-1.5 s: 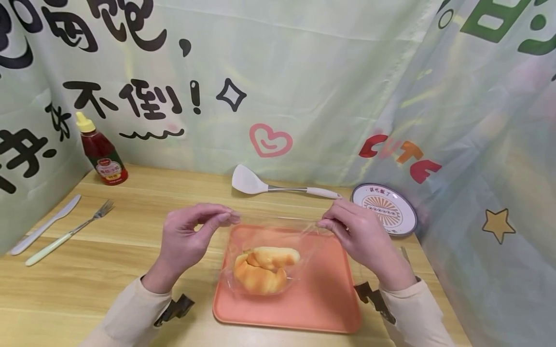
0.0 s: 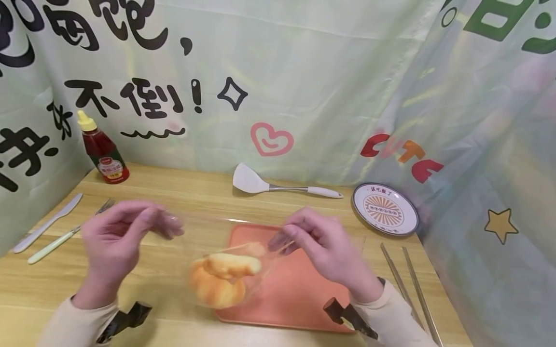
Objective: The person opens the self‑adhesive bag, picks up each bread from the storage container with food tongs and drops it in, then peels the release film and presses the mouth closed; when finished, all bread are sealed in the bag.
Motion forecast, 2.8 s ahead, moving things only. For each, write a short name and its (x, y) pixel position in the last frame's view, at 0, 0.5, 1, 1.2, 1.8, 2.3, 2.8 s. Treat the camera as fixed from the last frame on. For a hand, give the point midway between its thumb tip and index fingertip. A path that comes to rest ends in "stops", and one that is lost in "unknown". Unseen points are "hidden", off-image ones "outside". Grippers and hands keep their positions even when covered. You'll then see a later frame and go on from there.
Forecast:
clear self-adhesive plastic bag with bread: (226, 262) (158, 285) (177, 254) (179, 255) (178, 261) (177, 262) hidden
left hand: (162, 213) (114, 214) (154, 192) (163, 197) (163, 217) (162, 220) unknown
right hand: (288, 234) (225, 244) (230, 208) (232, 211) (233, 219) (233, 221) unknown

